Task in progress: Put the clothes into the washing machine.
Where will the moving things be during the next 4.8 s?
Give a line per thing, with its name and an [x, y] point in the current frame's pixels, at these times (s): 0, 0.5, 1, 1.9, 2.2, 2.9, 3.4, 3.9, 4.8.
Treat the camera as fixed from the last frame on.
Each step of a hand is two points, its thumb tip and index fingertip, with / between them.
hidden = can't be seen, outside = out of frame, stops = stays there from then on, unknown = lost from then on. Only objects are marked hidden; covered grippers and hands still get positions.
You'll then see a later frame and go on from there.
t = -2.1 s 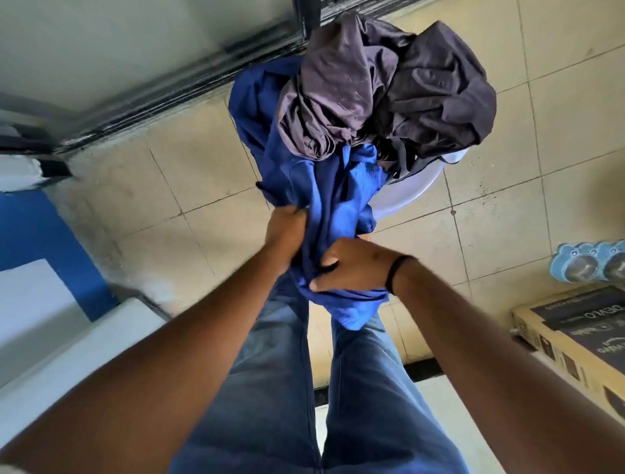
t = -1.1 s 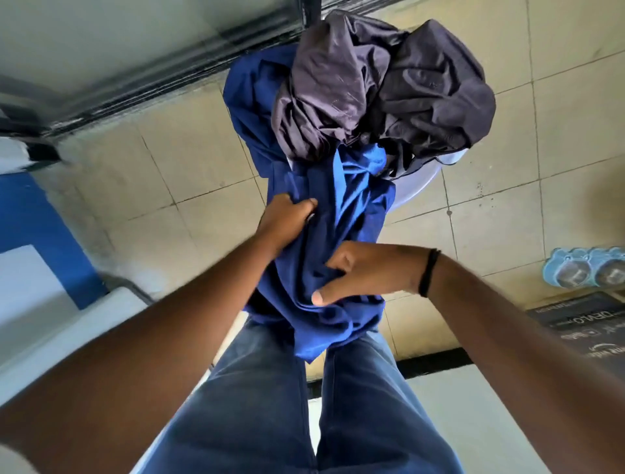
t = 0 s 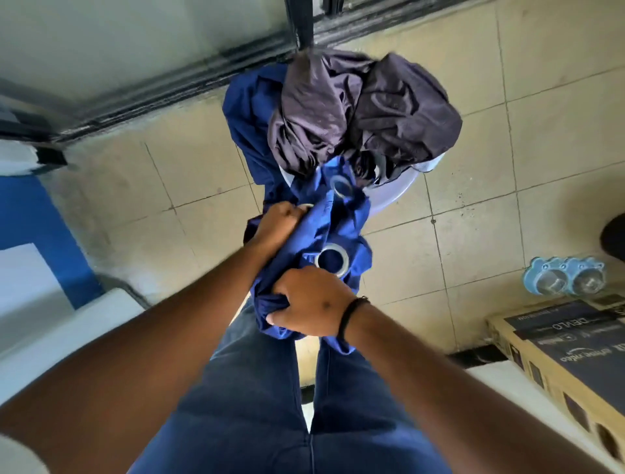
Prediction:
blue curtain with eyelets: [317, 244] [148, 373] outside outside outside outside hidden hidden hidden
right hand: [272, 313]/[294, 309] [196, 392]/[176, 277] outside outside unknown

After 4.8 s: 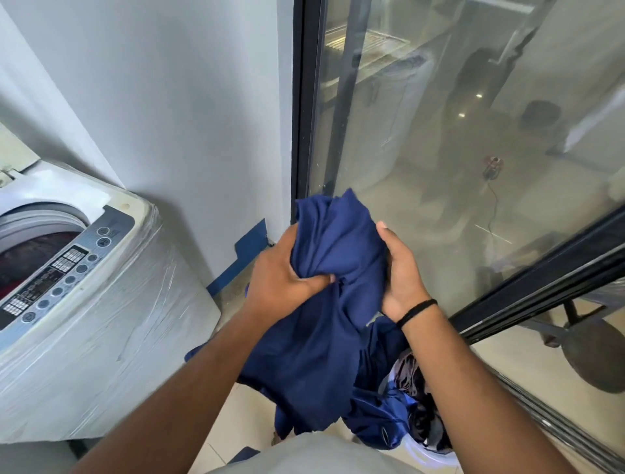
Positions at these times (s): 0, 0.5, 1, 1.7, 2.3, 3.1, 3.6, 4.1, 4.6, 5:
blue curtain with eyelets: [327, 298] [295, 258] [283, 290] [316, 290] [317, 206] [277, 196] [126, 189] outside outside outside
left hand: [334, 273]/[316, 225] [255, 210]/[269, 210] [243, 267]/[250, 263] [303, 290]/[293, 272] [320, 252]/[304, 237] [217, 196]/[228, 193] [94, 251]/[76, 185] outside outside [6, 293]/outside
right hand: [369, 224]/[347, 228] [298, 321]/[339, 267] [325, 277]/[320, 264] [324, 298]/[313, 243] [357, 219]/[319, 213] [321, 223]/[304, 196] [195, 179]/[154, 163] outside [0, 232]/outside [32, 264]/[30, 262]

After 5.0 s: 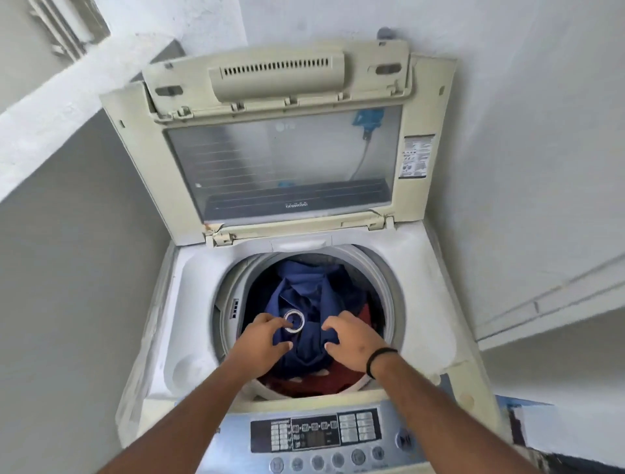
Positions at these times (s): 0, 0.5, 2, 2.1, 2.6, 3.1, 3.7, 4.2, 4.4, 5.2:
blue curtain with eyelets: [308, 311] [310, 306] [291, 329] [291, 329] [291, 329] hidden hidden hidden hidden hidden
left hand: [290, 343]/[289, 324] [294, 333]/[292, 307] [336, 425]/[338, 379] [349, 471]/[353, 436] outside unknown
right hand: [325, 343]/[324, 328] [328, 355]/[317, 342] outside outside unknown

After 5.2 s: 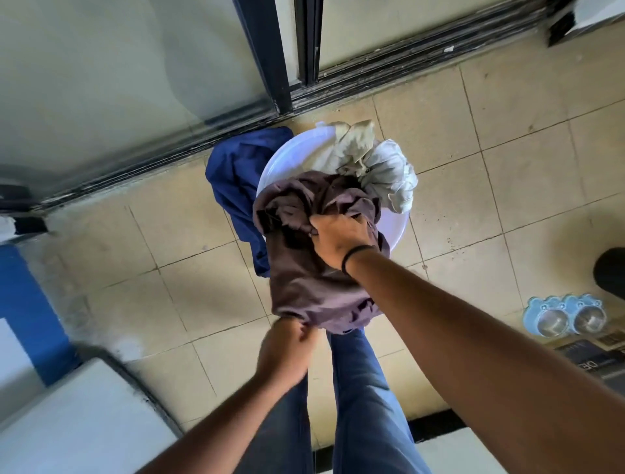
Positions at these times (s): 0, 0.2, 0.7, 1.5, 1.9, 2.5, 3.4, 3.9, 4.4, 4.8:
brown curtain: [317, 249] [312, 237] [335, 278] [335, 289] [343, 318] outside hidden hidden hidden outside
left hand: [310, 326]/[300, 346] [234, 272]/[242, 269] [310, 230]/[301, 256] [310, 231]/[298, 250] [331, 293]/[326, 310] outside/[240, 457] unknown
right hand: [316, 233]/[314, 231] [297, 268]/[307, 270] [324, 315]/[333, 313] [299, 335]/[303, 341] [327, 260]/[336, 238] [356, 440]/outside unknown

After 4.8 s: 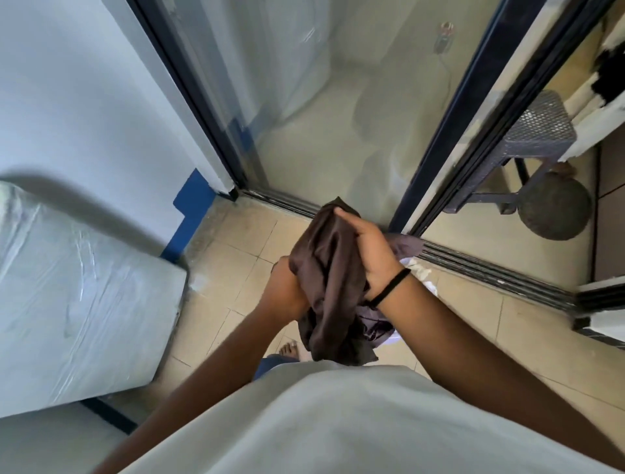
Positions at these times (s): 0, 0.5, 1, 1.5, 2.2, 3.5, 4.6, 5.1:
brown curtain: [332, 283] [317, 285] [338, 288] [304, 269] [314, 275] [316, 264] stops
left hand: [307, 284]/[305, 260] [307, 211]/[339, 236] [330, 288]/[327, 235] [263, 212]/[303, 224] [266, 227]/[258, 224] [311, 259]/[295, 226] [267, 210]/[277, 230] [321, 282]/[283, 225]
right hand: [328, 210]/[314, 223] [311, 285]/[310, 233] [341, 220]/[318, 236] [321, 267]/[328, 208] [318, 264]/[338, 221] [328, 234]/[327, 238] [326, 238]/[337, 218] [342, 213]/[310, 229]

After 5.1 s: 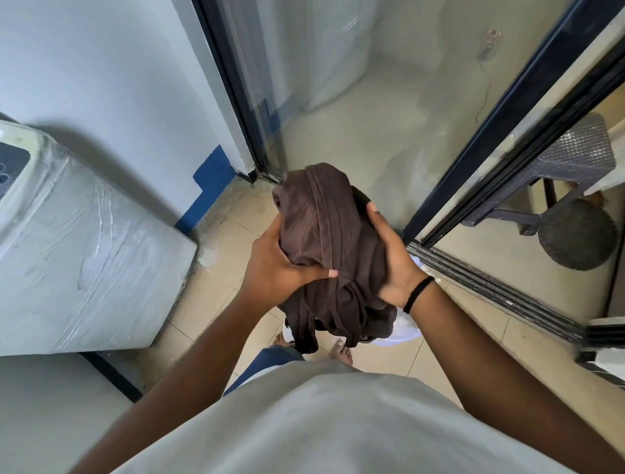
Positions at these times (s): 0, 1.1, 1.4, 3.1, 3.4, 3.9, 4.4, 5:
brown curtain: [332, 254] [344, 272] [355, 267] outside outside outside outside outside
left hand: [338, 271]/[307, 209] [305, 212]/[337, 227] [353, 292]/[314, 198] outside outside outside outside outside
right hand: [367, 205]/[332, 217] [329, 227]/[356, 192] [388, 209]/[388, 214] outside outside outside outside outside

